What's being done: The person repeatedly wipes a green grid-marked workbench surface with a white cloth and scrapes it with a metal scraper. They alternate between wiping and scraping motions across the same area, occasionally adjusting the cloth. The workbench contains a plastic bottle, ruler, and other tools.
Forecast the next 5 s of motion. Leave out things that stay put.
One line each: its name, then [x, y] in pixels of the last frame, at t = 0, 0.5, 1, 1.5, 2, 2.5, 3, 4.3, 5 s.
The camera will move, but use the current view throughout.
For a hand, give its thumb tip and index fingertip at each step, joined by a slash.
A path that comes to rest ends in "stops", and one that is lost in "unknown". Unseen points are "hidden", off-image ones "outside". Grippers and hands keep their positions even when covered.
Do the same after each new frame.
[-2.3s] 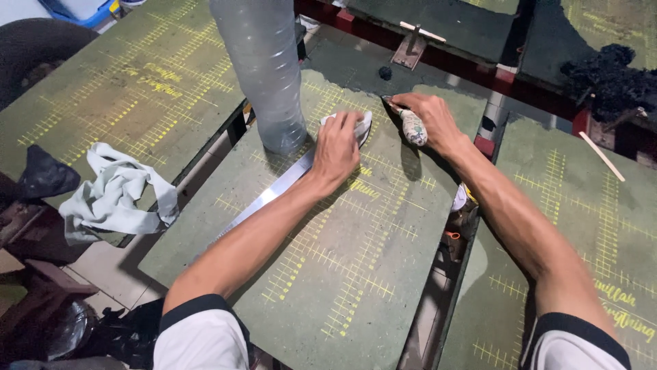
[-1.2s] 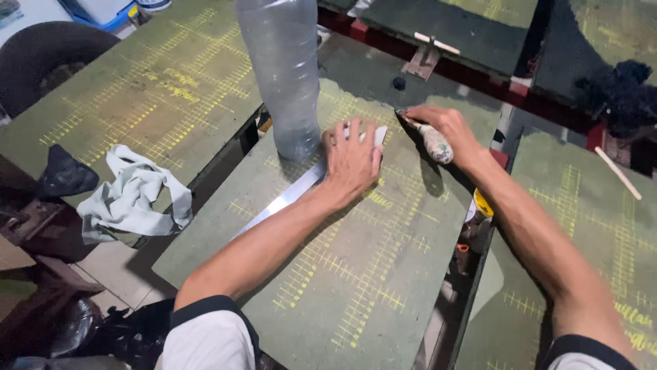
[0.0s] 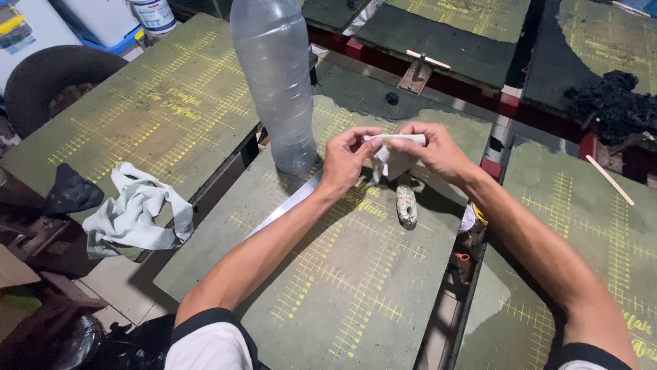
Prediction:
small white cloth: [391, 151] [455, 94] [388, 126] [389, 125] [388, 125] [387, 124] [386, 124] [389, 110] [400, 107]
metal scraper with wrapped handle: [404, 191] [400, 177] [401, 177] [406, 177] [409, 182] [412, 183] [408, 176] stops
left hand: [382, 140]/[379, 128] [408, 183]/[414, 168] [419, 223]/[422, 181] [426, 223]/[427, 184] [428, 223]/[426, 186] [428, 222]/[430, 186] [428, 220]/[427, 183] stops
right hand: [390, 148]/[395, 148] [435, 93]/[438, 98] [389, 126]/[391, 127] [386, 124]/[386, 124] [388, 124]/[387, 127] [399, 101]/[400, 108] [386, 124]/[387, 121] [392, 100]/[393, 106] [387, 120]/[393, 124]

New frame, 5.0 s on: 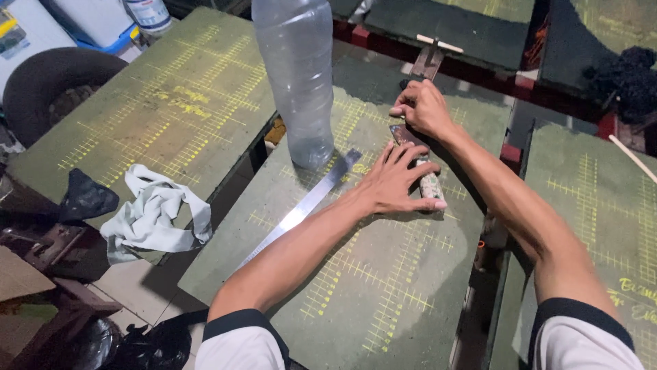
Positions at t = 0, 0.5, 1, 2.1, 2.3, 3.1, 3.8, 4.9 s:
small white cloth: [405, 95] [414, 92] [413, 91] [391, 145] [389, 150] [413, 119] [406, 113] [406, 116]
metal scraper with wrapped handle: [422, 168] [420, 166] [424, 168] [414, 183] [414, 183] [414, 170] stops
left hand: [441, 205]/[438, 173] [441, 206]/[439, 171] [445, 208]/[438, 171] [379, 135]/[378, 130] [379, 135]/[376, 127] [433, 206]/[428, 169] [431, 224]/[436, 170] [438, 224]/[439, 171]
right hand: [392, 108]/[399, 113] [411, 74]/[415, 77] [411, 74]/[417, 74] [387, 145]/[390, 136] [385, 139]/[388, 143] [416, 121]/[410, 114] [410, 105]/[409, 113] [409, 107]/[408, 114]

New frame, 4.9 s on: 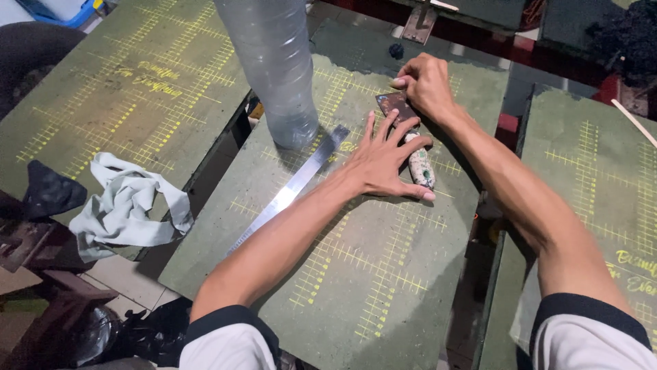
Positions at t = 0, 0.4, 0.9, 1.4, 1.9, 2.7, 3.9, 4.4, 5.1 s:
right hand: [401, 74]/[400, 82] [392, 57]/[393, 61] [401, 74]/[402, 82] [404, 54]/[401, 54] [384, 59]/[393, 71] [392, 78]/[396, 81] [402, 82]/[404, 80] [382, 51]/[385, 60] [364, 84]/[362, 79]

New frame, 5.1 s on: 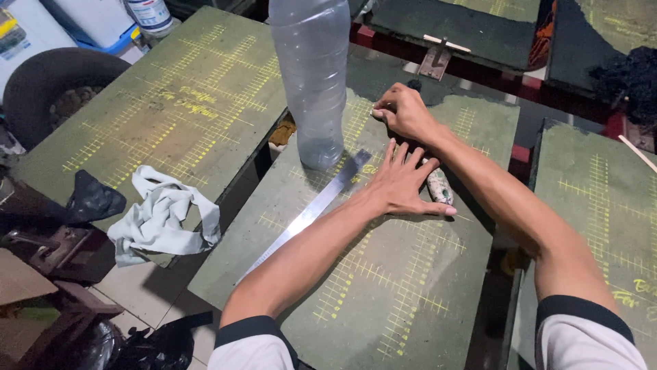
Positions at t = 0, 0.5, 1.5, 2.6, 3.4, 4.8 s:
small white cloth: hidden hidden hidden [395, 91] [403, 154] [404, 147]
metal scraper with wrapped handle: [431, 174] [436, 180] [431, 175] [427, 176] [418, 173] [418, 173]
left hand: [453, 215]/[437, 167] [457, 217]/[437, 168] [455, 218]/[438, 167] [453, 218]/[443, 149] [400, 148]/[396, 132] [397, 141]/[390, 123]
right hand: [377, 113]/[375, 109] [367, 104]/[371, 103] [374, 113]/[377, 109] [387, 79]/[390, 79] [398, 144]/[399, 143] [414, 125]/[419, 123]

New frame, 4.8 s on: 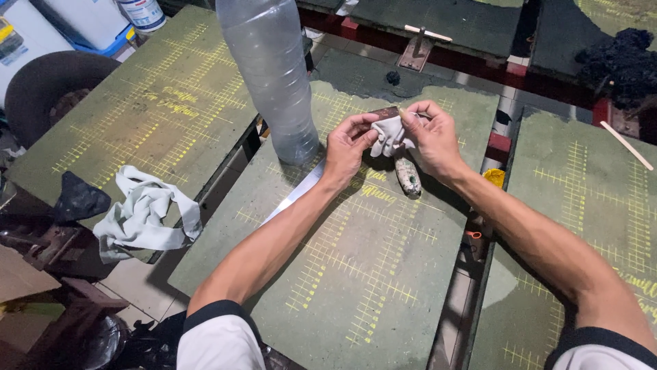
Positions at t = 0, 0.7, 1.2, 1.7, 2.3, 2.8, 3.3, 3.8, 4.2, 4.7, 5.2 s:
small white cloth: [389, 135] [389, 138] [389, 145] [439, 98] [397, 116] [392, 105] [397, 102] [385, 93] [392, 93] [380, 83] [394, 103]
left hand: [381, 129]/[375, 111] [379, 126]/[375, 121] [380, 128]/[381, 125] [424, 212]/[431, 168] [426, 201]/[429, 172] [427, 199]/[432, 175] [427, 198]/[431, 174] [432, 197]/[434, 174] [430, 199]/[434, 175] [435, 204]/[437, 180] [436, 205]/[438, 182]
right hand: [397, 112]/[402, 109] [381, 136]/[382, 126] [382, 138]/[386, 138] [437, 79]/[439, 83] [396, 119]/[398, 114] [387, 97]/[391, 93] [400, 110]/[397, 100] [395, 95]/[389, 97] [400, 92]/[395, 92] [394, 81]/[391, 90] [403, 104]/[395, 105]

